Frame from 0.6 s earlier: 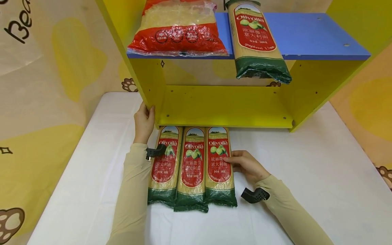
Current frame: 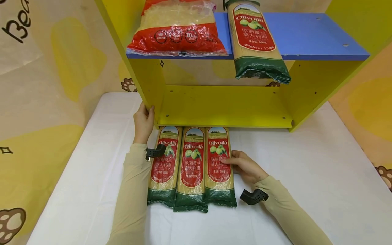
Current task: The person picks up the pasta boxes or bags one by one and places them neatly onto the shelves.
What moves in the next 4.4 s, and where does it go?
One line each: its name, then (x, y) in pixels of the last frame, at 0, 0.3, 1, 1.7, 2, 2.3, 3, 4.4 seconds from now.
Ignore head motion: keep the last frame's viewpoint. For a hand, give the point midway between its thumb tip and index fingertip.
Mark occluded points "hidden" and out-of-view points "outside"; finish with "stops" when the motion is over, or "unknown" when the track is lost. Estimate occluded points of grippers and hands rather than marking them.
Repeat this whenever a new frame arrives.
green and red spaghetti bag: (219, 162) (218, 162) (219, 163) (222, 169) (223, 172) (225, 176) (239, 178) hidden
right hand: (219, 159) (219, 158) (220, 160) (223, 167) (225, 168) (228, 171) (242, 171) unknown

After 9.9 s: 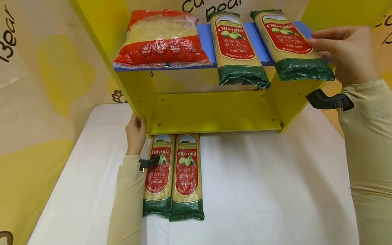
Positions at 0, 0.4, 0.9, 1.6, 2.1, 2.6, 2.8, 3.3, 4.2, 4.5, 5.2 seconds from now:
right hand: (308, 38) (315, 45) unknown

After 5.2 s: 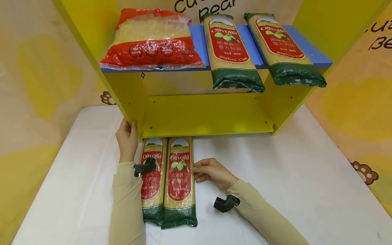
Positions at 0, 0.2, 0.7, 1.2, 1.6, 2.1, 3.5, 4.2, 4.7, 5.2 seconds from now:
green and red spaghetti bag: (179, 178) (179, 178) (179, 178) (179, 178) (178, 178) (179, 181) (189, 198) (193, 182) (195, 167) (194, 152)
right hand: (190, 171) (187, 170) (184, 170) (181, 169) (182, 169) (183, 171) (190, 190) (197, 174) (198, 159) (197, 145)

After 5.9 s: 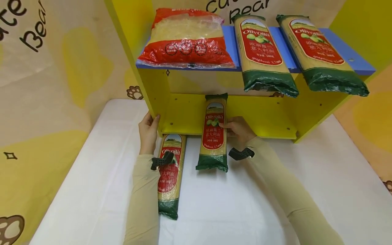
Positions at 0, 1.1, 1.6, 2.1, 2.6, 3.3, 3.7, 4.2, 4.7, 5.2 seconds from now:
green and red spaghetti bag: (214, 131) (213, 123) stops
right hand: (218, 125) (217, 117) (219, 118) (223, 119) (226, 128) (226, 139) (215, 157) (194, 174) (184, 170) (181, 170)

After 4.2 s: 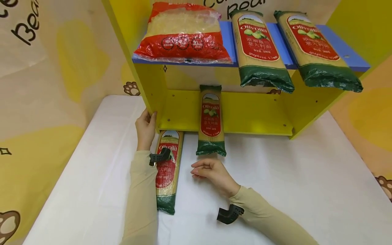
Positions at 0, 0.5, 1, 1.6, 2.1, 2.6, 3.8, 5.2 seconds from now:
green and red spaghetti bag: (167, 168) (167, 168) (167, 168) (167, 168) (167, 168) (167, 170) (186, 193) (239, 144)
right hand: (191, 170) (181, 167) (178, 167) (173, 167) (168, 168) (170, 171) (191, 192) (243, 144)

